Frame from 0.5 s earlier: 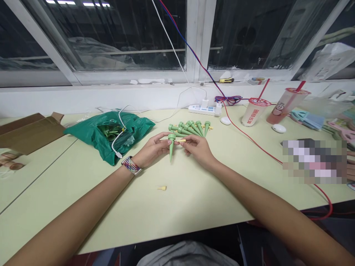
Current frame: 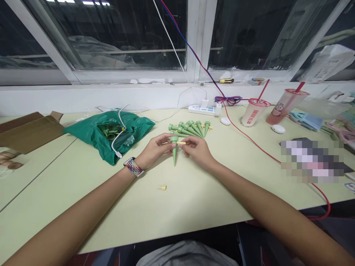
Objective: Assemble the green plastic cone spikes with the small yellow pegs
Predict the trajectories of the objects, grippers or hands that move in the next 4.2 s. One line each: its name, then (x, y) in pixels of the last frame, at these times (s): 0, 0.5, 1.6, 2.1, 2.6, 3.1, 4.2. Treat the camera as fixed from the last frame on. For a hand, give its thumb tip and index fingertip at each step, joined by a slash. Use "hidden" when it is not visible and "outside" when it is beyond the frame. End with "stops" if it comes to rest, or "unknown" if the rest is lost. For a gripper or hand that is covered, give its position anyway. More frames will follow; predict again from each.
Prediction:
green plastic cone spike: (175, 149) (174, 149) (175, 149) (176, 150) (176, 151) (176, 151) (166, 140)
small yellow peg: (181, 143) (182, 144) (181, 143) (180, 144) (179, 145) (178, 146) (169, 135)
left hand: (176, 146)/(177, 137) (177, 145)/(177, 139) (175, 146)/(179, 137) (176, 148)/(177, 141) (176, 147)/(177, 140) (177, 148)/(176, 142) (169, 135)/(167, 133)
right hand: (179, 145)/(181, 146) (181, 145)/(180, 145) (180, 146)/(183, 144) (179, 143)/(182, 145) (179, 143)/(181, 144) (180, 144)/(182, 145) (174, 156)/(172, 149)

